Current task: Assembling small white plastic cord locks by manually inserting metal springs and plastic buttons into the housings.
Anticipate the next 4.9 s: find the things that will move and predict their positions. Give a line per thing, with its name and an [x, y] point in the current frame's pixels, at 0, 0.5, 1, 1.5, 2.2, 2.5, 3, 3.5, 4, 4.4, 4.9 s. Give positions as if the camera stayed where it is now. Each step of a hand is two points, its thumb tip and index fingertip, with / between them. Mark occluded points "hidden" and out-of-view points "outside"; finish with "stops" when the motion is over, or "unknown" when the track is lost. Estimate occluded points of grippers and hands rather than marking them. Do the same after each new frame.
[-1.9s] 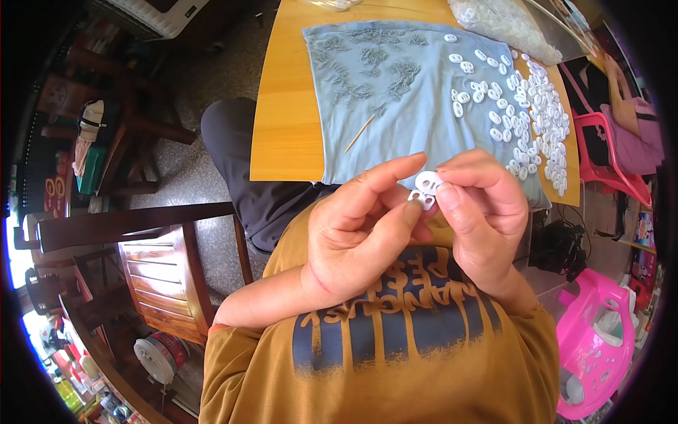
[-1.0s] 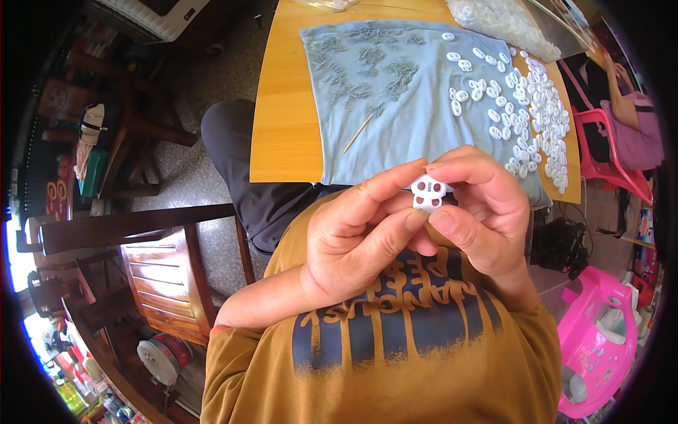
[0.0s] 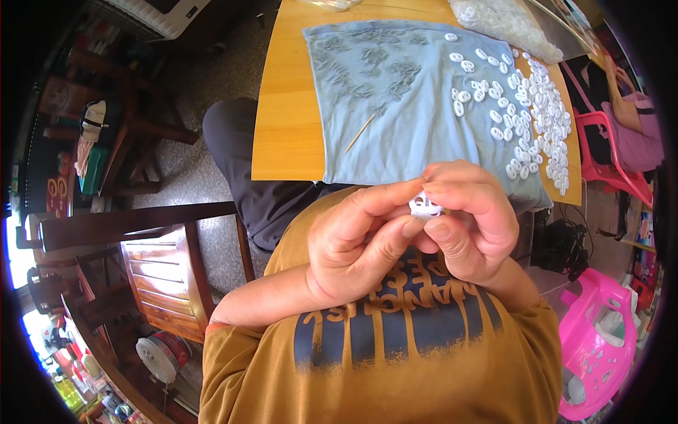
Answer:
white oval cord lock housing: [425, 202] [421, 205] [422, 220] [413, 219] [416, 227] [411, 227] [402, 218] [410, 221] [407, 229] [401, 223] [406, 194]
white plastic cord lock button: [426, 211] [422, 216] [425, 229] [414, 226] [418, 236] [412, 235] [403, 226] [414, 230] [408, 236] [402, 228] [406, 198]
left hand: [410, 227]/[418, 176] [408, 226]/[413, 181] [406, 244]/[414, 202] [400, 243]/[405, 204] [405, 251]/[406, 204] [399, 249]/[406, 204] [397, 243]/[393, 196] [411, 249]/[402, 196] [409, 247]/[397, 208] [404, 243]/[396, 206] [405, 218]/[402, 183]
right hand: [431, 221]/[429, 193] [423, 232]/[428, 194] [430, 261]/[422, 213] [412, 242]/[416, 210] [425, 259]/[418, 217] [421, 252]/[412, 215] [412, 242]/[402, 207] [439, 253]/[411, 207] [430, 257]/[409, 213] [425, 252]/[408, 210] [416, 202]/[411, 178]

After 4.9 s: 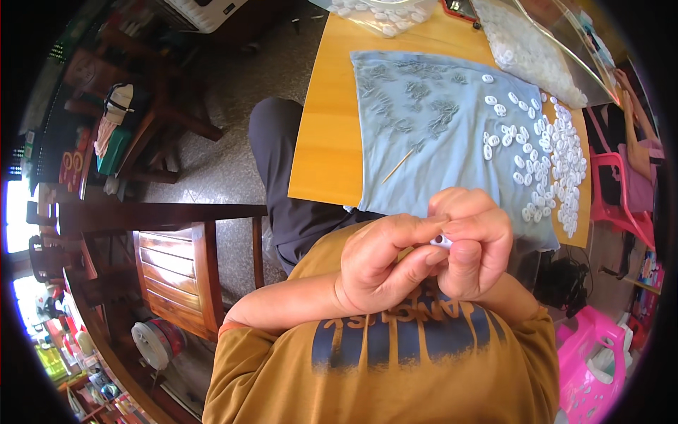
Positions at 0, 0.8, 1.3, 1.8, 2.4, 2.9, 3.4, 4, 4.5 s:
white oval cord lock housing: [442, 241] outside hidden hidden hidden hidden hidden hidden hidden
white plastic cord lock button: [441, 244] outside hidden hidden hidden hidden hidden hidden hidden
white oval cord lock housing: [500, 109] [500, 109] [500, 109] [500, 109] [494, 113] [517, 100] [500, 109] hidden hidden
white plastic cord lock button: hidden hidden [505, 109] [505, 109] [510, 103] [515, 96] [493, 107] [483, 165] [486, 169]
left hand: [435, 258]/[438, 229] outside outside unknown
right hand: [450, 250]/[450, 231] [430, 161]/[431, 141] [421, 191]/[436, 184] [522, 118]/[525, 109] [504, 121]/[512, 120] [521, 107]/[520, 104] [506, 114]/[507, 113] [483, 97]/[483, 87] [473, 93]/[478, 91]

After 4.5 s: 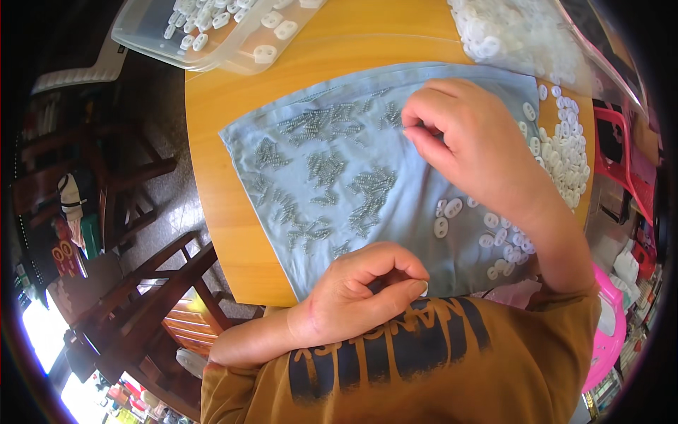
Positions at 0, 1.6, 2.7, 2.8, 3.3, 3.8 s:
white plastic cord lock button: [424, 288] [372, 226] hidden hidden [380, 224] [383, 227]
small metal spring: hidden [378, 200] hidden hidden [393, 226] [387, 213]
left hand: [415, 287]/[420, 281] [368, 217]/[367, 204] [383, 232]/[393, 221] [386, 234]/[395, 222] [377, 241]/[381, 211] [377, 234]/[376, 214]
right hand: [422, 128]/[430, 126] [402, 200]/[410, 193] [408, 236]/[405, 233] [411, 239]/[406, 235] [404, 236]/[403, 223] [398, 224]/[400, 211]

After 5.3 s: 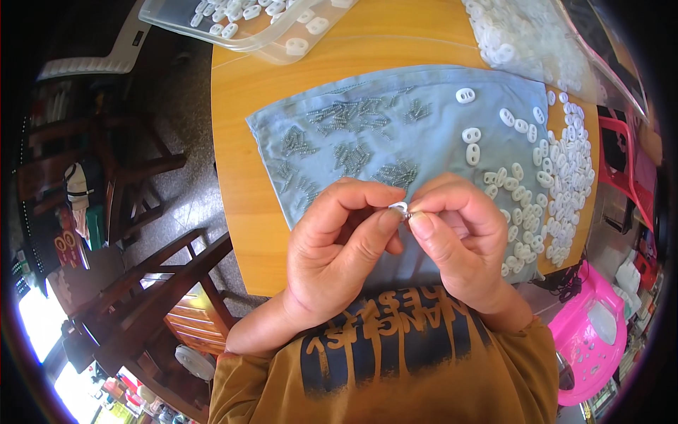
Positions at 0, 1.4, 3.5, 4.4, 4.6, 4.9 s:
white oval cord lock housing: [471, 136] [471, 136] hidden [406, 208] [414, 200] [406, 198]
white plastic cord lock button: [398, 209] [405, 222] [389, 214] [377, 215] [385, 220] [388, 219]
small metal spring: [409, 214] hidden [404, 216] [392, 213] [396, 216] [399, 211]
left hand: [391, 222]/[394, 195] [392, 233]/[403, 211] [371, 215]/[383, 192] [362, 220]/[369, 198] [366, 224]/[376, 194] [378, 232]/[379, 202]
right hand: [419, 222]/[416, 213] [415, 230]/[415, 225] [415, 231]/[398, 217] [423, 213]/[402, 191] [431, 205]/[413, 178] [425, 208]/[409, 178]

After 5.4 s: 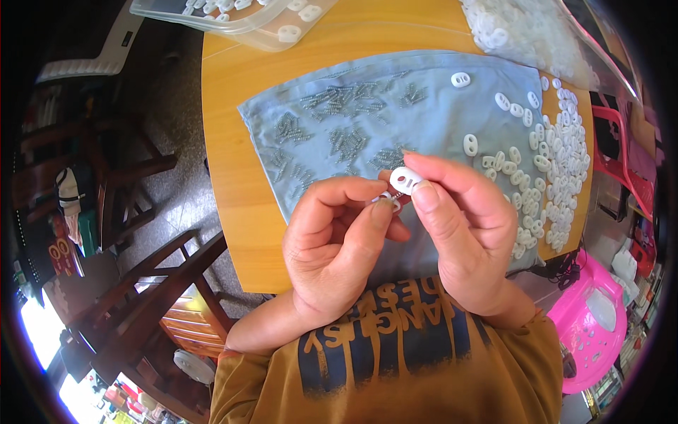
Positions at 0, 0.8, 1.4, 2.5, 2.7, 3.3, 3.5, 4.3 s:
white oval cord lock housing: [406, 180] [405, 184] [407, 197] [427, 251] [432, 261] [419, 233] [415, 221] [413, 196]
white plastic cord lock button: [388, 201] [395, 197] [404, 212] [423, 262] [426, 270] [417, 242] [413, 232] [411, 209]
left hand: [380, 214]/[376, 187] [386, 217]/[379, 162] [389, 228]/[383, 164] [407, 277]/[409, 201] [409, 286]/[416, 214] [403, 257]/[409, 204] [401, 246]/[405, 198] [392, 226]/[398, 175]
right hand: [423, 197]/[407, 161] [416, 196]/[411, 165] [408, 225]/[404, 168] [424, 267]/[427, 227] [424, 277]/[429, 240] [422, 250]/[418, 216] [421, 238]/[414, 205] [408, 223]/[412, 175]

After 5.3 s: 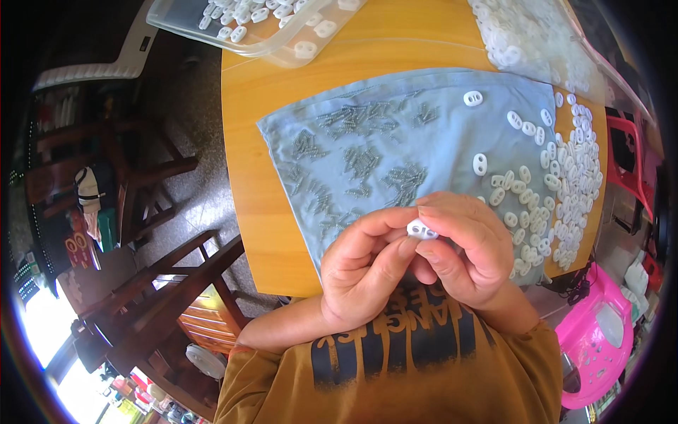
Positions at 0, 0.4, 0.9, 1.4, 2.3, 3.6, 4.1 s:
left hand: [402, 247]/[412, 206] [397, 246]/[411, 207] [399, 248]/[411, 207] [397, 253]/[410, 205] [397, 251]/[405, 207] [407, 121]/[414, 109] [411, 134]/[414, 124]
right hand: [418, 243]/[424, 210] [414, 250]/[421, 215] [420, 245]/[421, 208] [420, 248]/[416, 215] [419, 243]/[413, 214] [383, 307]/[380, 294] [383, 300]/[379, 287]

